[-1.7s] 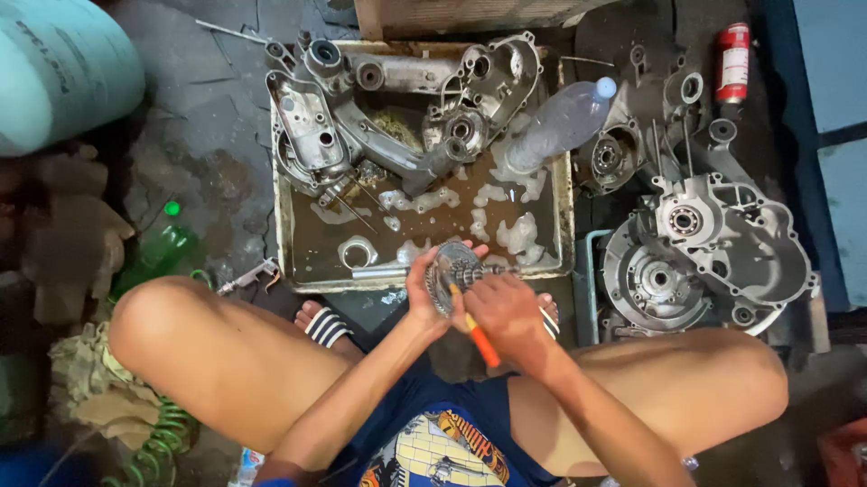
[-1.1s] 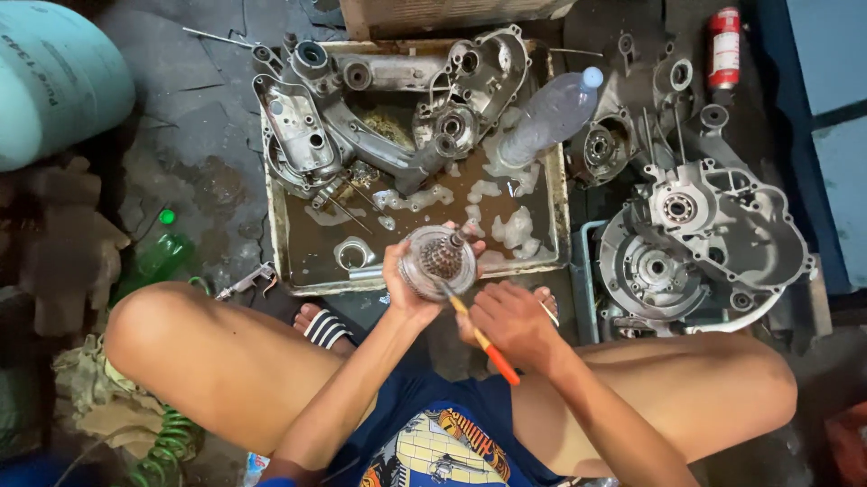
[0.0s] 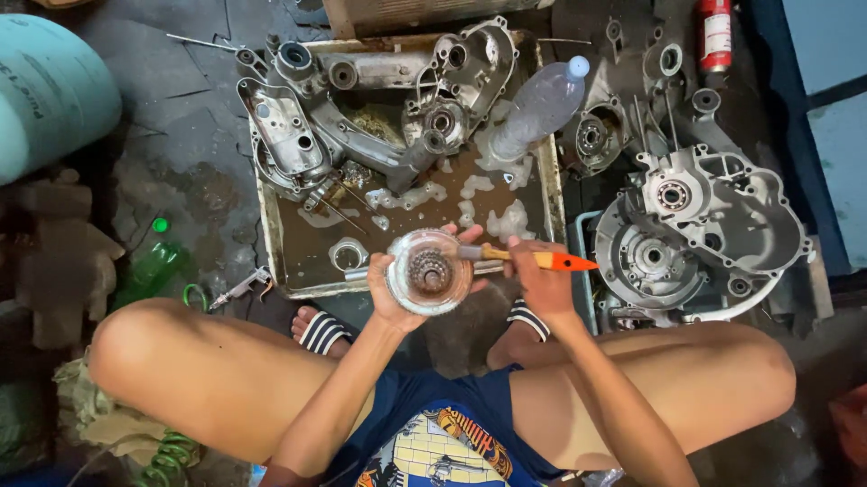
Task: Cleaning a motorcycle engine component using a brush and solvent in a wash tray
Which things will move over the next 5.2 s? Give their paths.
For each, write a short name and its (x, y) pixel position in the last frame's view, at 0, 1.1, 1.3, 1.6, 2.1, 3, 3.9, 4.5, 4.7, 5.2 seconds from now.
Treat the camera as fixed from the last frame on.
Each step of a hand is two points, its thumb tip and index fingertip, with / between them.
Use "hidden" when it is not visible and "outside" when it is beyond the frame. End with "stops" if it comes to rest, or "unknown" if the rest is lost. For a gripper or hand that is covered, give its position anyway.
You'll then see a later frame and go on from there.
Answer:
metal gear cluster with shaft: (429, 271) (457, 300) (454, 299) (445, 295) (446, 290) (449, 289) (454, 292) (451, 290) stops
paintbrush with orange-tipped handle: (520, 257) (493, 261) (490, 268) (469, 306) (478, 282) (484, 253) (487, 253) (481, 240) (470, 271) (478, 266)
left hand: (388, 260)/(455, 224) (421, 258)/(483, 260) (419, 258)/(475, 263) (418, 258)/(466, 270) (410, 254)/(462, 253) (411, 248)/(467, 251) (415, 258)/(466, 260) (410, 255)/(465, 253) (414, 253)/(464, 254) (407, 256)/(457, 252)
right hand: (510, 242)/(507, 277) (480, 255)/(499, 276) (470, 265)/(491, 279) (441, 298)/(468, 308) (466, 285)/(471, 268) (458, 253)/(473, 256) (469, 254)/(487, 254) (470, 236)/(492, 251) (452, 264)/(473, 278) (453, 260)/(473, 271)

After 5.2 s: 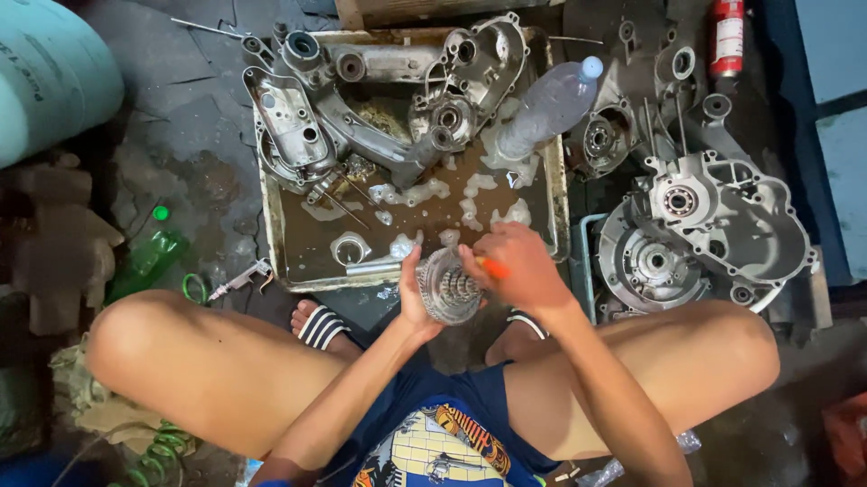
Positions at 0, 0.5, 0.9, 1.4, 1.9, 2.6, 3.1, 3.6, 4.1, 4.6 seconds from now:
metal gear cluster with shaft: (451, 285) (428, 260) (431, 259) (436, 261) (439, 269) (432, 262) stops
paintbrush with orange-tipped handle: (486, 265) (474, 311) (472, 328) (520, 270) (521, 258) (510, 306) (532, 276) (499, 298) (537, 261) (495, 298)
left hand: (414, 251)/(464, 250) (393, 234)/(443, 223) (397, 237)/(444, 224) (398, 239)/(453, 219) (401, 249)/(464, 224) (391, 245)/(450, 214) (392, 244)/(452, 216) (387, 245)/(443, 216) stops
right hand: (462, 258)/(481, 269) (459, 295)/(477, 298) (453, 313)/(474, 321) (507, 263)/(523, 284) (513, 246)/(517, 276) (502, 290)/(499, 319) (529, 268)/(523, 298) (487, 295)/(497, 305) (543, 249)/(535, 278) (481, 311)/(491, 292)

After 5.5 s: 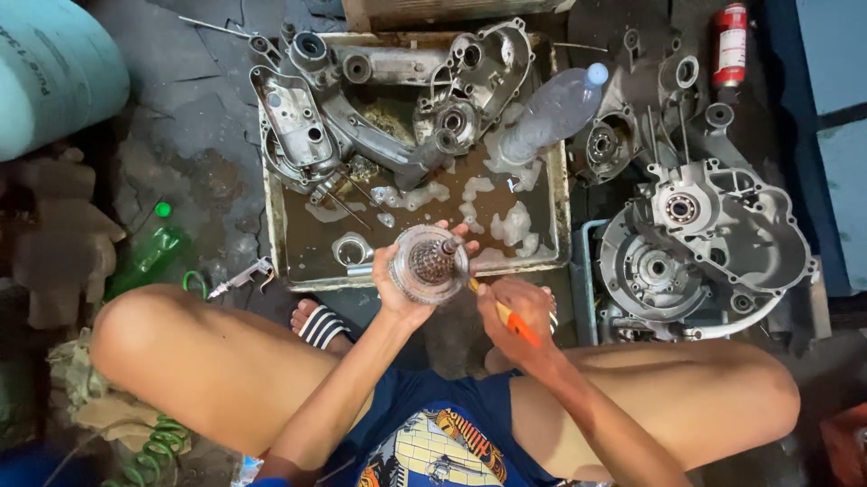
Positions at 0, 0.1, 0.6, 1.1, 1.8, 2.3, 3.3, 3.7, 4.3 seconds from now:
metal gear cluster with shaft: (431, 261) (430, 261) (429, 253) (427, 250) (424, 247) (421, 236) stops
paintbrush with orange-tipped handle: (499, 308) (511, 294) (486, 300) (472, 304) (479, 274) (468, 272) (456, 275) (466, 265) (478, 261)
left hand: (392, 247)/(446, 219) (397, 249)/(446, 220) (398, 247)/(440, 223) (400, 240)/(432, 223) (402, 235)/(421, 210) (398, 232)/(411, 204) (401, 232)/(409, 202) (392, 231)/(410, 206) (382, 229)/(413, 206)
right hand: (482, 285)/(493, 316) (503, 284)/(505, 313) (470, 281)/(490, 316) (460, 286)/(477, 311) (472, 260)/(482, 283) (463, 257)/(469, 286) (446, 261)/(456, 286) (461, 252)/(469, 279) (475, 243)/(482, 273)

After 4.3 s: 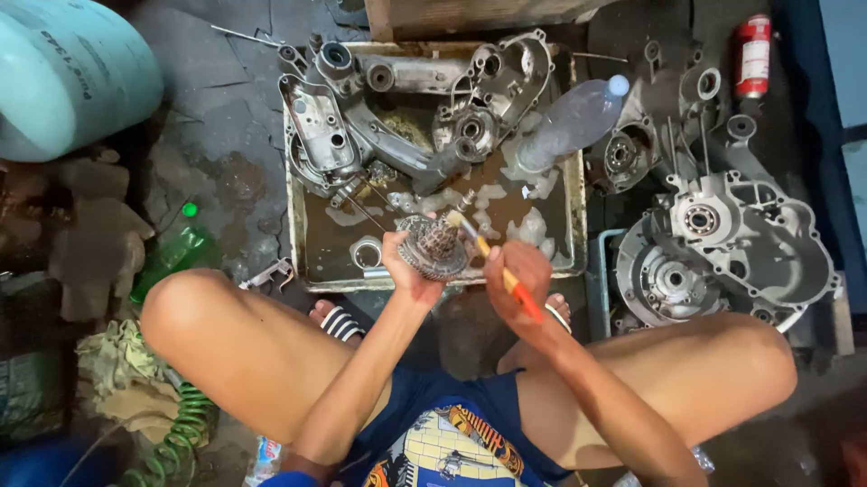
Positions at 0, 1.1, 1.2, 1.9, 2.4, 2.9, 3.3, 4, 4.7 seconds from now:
paintbrush with orange-tipped handle: (497, 266) (501, 263) (496, 277) (477, 284) (491, 270) (493, 269) (473, 284) (495, 273) (518, 258)
left hand: (402, 233)/(433, 212) (400, 238)/(442, 217) (398, 235)/(442, 214) (406, 243)/(430, 214) (425, 249)/(435, 223) (424, 249)/(429, 222) (430, 249)/(433, 224) (417, 246)/(434, 221) (404, 243)/(448, 212)
right hand: (495, 249)/(500, 279) (502, 249)/(506, 284) (489, 258)/(502, 294) (467, 267)/(483, 297) (486, 255)/(491, 286) (488, 250)/(494, 283) (465, 270)/(475, 302) (490, 257)/(495, 290) (509, 255)/(513, 276)

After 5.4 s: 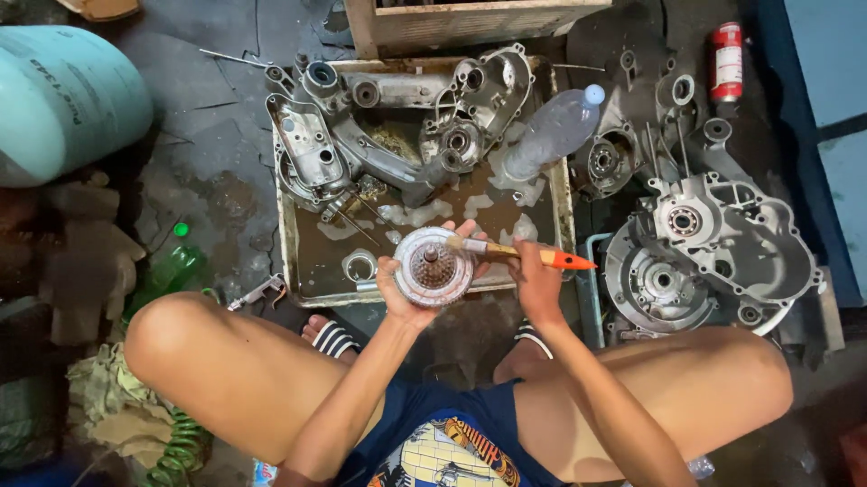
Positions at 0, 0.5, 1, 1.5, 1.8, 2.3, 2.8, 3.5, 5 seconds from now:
paintbrush with orange-tipped handle: (522, 253) (526, 248) (522, 260) (512, 258) (510, 263) (519, 266) (524, 254) (505, 272) (488, 254)
left hand: (393, 263)/(452, 220) (396, 266)/(454, 220) (396, 263)/(451, 217) (401, 263)/(453, 218) (398, 264)/(448, 220) (396, 263)/(448, 218) (389, 260)/(438, 217) (399, 255)/(440, 228) (434, 269)/(429, 246)
right hand: (515, 241)/(521, 262) (524, 243)/(526, 265) (514, 251)/(512, 278) (508, 247)/(512, 267) (504, 251)/(510, 274) (515, 254)/(519, 278) (516, 242)/(523, 263) (503, 257)/(507, 289) (480, 253)/(488, 275)

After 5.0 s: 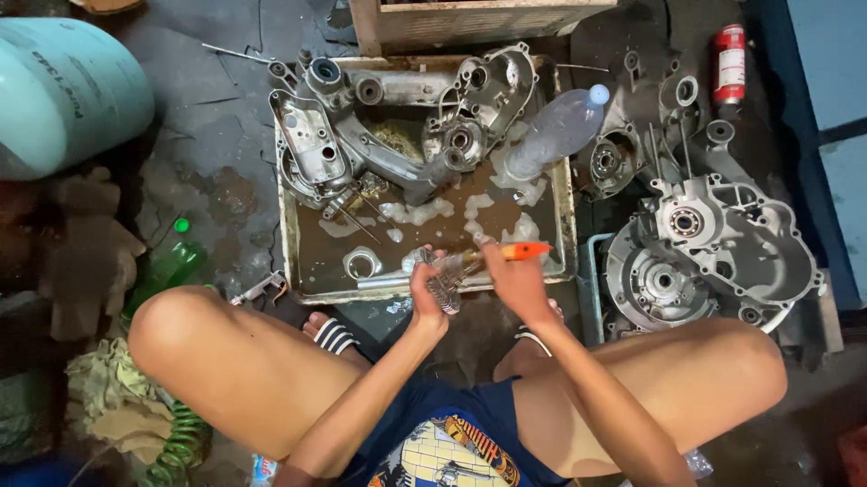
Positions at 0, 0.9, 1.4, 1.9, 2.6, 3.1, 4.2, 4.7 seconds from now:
metal gear cluster with shaft: (442, 277) (450, 285) (456, 289) (451, 285) (447, 281) (447, 271) (433, 251) (415, 244)
paintbrush with orange-tipped handle: (493, 254) (499, 244) (503, 241) (509, 238) (481, 283) (493, 273) (478, 273) (491, 250)
left hand: (438, 268)/(433, 246) (446, 276)/(448, 256) (453, 284)/(450, 260) (445, 277)/(448, 260) (444, 251)/(447, 257) (422, 224)/(429, 243) (401, 258)/(413, 235) (384, 255)/(393, 232)
right hand: (485, 252)/(493, 275) (486, 240)/(508, 248) (483, 241)/(504, 247) (494, 241)/(508, 253) (472, 283)/(469, 260) (472, 272)/(461, 264) (453, 276)/(451, 275) (480, 249)/(475, 249)

